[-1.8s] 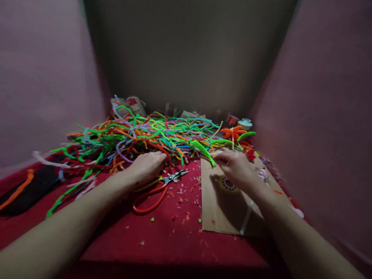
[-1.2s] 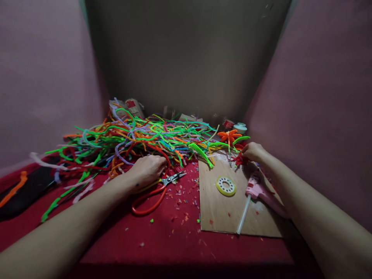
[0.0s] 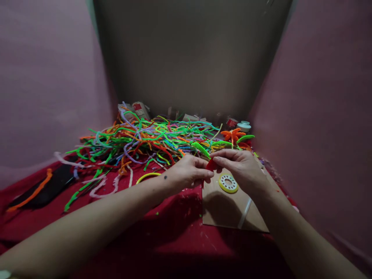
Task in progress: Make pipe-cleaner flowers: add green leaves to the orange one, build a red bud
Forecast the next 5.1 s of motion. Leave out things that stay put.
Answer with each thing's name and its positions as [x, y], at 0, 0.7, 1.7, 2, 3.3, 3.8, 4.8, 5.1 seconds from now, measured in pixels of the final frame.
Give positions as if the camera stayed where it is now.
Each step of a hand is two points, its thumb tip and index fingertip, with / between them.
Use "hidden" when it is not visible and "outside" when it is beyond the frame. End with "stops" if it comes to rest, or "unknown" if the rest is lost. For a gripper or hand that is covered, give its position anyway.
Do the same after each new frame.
red pipe-cleaner petal: [212, 165] [208, 167] [206, 168] [205, 166] [204, 165] [205, 168] [208, 178] [207, 177]
red pipe-cleaner petal: hidden hidden hidden hidden hidden hidden [246, 155] [247, 147]
pink hot glue gun: [259, 185] [259, 185] [259, 185] [260, 185] [282, 175] [263, 186] stops
left hand: [217, 173]/[211, 179] [213, 176]/[207, 186] [211, 175]/[206, 184] [208, 171]/[208, 177] [206, 172]/[204, 177] [208, 173]/[205, 179] [210, 185]/[209, 186] [210, 186]/[208, 187]
right hand: [214, 157]/[211, 158] [210, 161]/[207, 160] [222, 160]/[218, 155] [265, 185]/[261, 173] [279, 185]/[272, 181] [272, 184]/[269, 177] [242, 145]/[244, 144] [249, 136]/[252, 134]

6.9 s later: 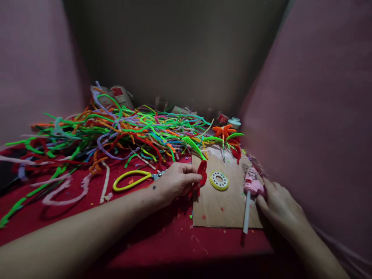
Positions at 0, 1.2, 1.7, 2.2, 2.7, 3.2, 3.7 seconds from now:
red pipe-cleaner petal: [202, 168] [184, 151] stops
pink hot glue gun: [254, 184] [223, 150] [219, 152] stops
left hand: [205, 179]/[200, 183] [190, 155]/[187, 166] [186, 154]/[185, 166] stops
right hand: [261, 194]/[259, 184] [217, 156]/[211, 157] [214, 158]/[205, 153] [215, 160]/[211, 166] [215, 160]/[209, 162] [214, 160]/[213, 171] [216, 163]/[209, 167]

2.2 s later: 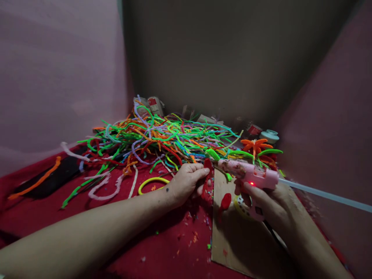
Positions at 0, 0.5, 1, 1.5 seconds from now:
right hand: [245, 183]/[239, 188] [245, 183]/[236, 183] [244, 182]/[242, 196] [246, 186]/[237, 190]

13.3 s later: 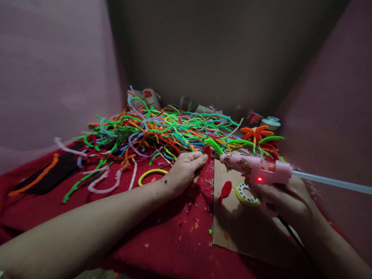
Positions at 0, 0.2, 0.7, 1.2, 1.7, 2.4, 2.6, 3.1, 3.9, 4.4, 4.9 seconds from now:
red pipe-cleaner petal: [226, 190] [226, 190] [226, 190] [226, 190] [219, 189] [225, 179] [236, 163] [227, 167] [225, 170] stops
red pipe-cleaner petal: [206, 153] [205, 151] [209, 153] [210, 155] [211, 159] [213, 163] [216, 163] [218, 165] [219, 169] [218, 171] [216, 168]
pink hot glue gun: hidden hidden [300, 190] [292, 203] [300, 209] stops
left hand: [210, 156]/[201, 171] [208, 153]/[201, 169] [211, 156]/[205, 171] [214, 159]/[207, 173] [217, 163]/[207, 176] [220, 169]/[215, 181] [220, 170]/[214, 173] [220, 171]/[214, 176] [220, 175]/[215, 181] [221, 177]/[216, 183] [220, 173]/[216, 177]

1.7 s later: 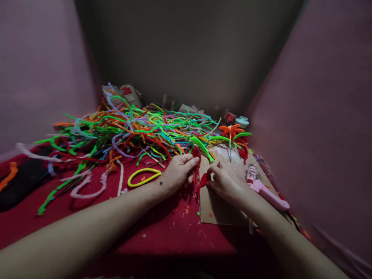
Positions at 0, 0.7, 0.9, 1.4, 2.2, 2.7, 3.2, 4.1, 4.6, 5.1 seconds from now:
red pipe-cleaner petal: [204, 180] [208, 170] [216, 157] [210, 161] [208, 163] [208, 164] [207, 162] [206, 163] stops
red pipe-cleaner petal: [196, 155] [199, 158] [201, 158] [202, 160] [203, 163] [202, 164] [201, 162] [202, 162] stops
left hand: [201, 158]/[194, 170] [204, 163]/[201, 173] [204, 163]/[199, 166] [204, 164]/[200, 169] [204, 168]/[200, 173] [205, 170]/[201, 174] [204, 166]/[201, 170] [204, 157]/[200, 154] [203, 157]/[201, 160] [203, 159]/[201, 162]
right hand: [210, 179]/[209, 176] [209, 172]/[209, 175] [213, 161]/[209, 158] [209, 164]/[206, 161] [208, 166]/[209, 164] [207, 166]/[208, 164] [206, 168]/[206, 163] [206, 171]/[209, 170] stops

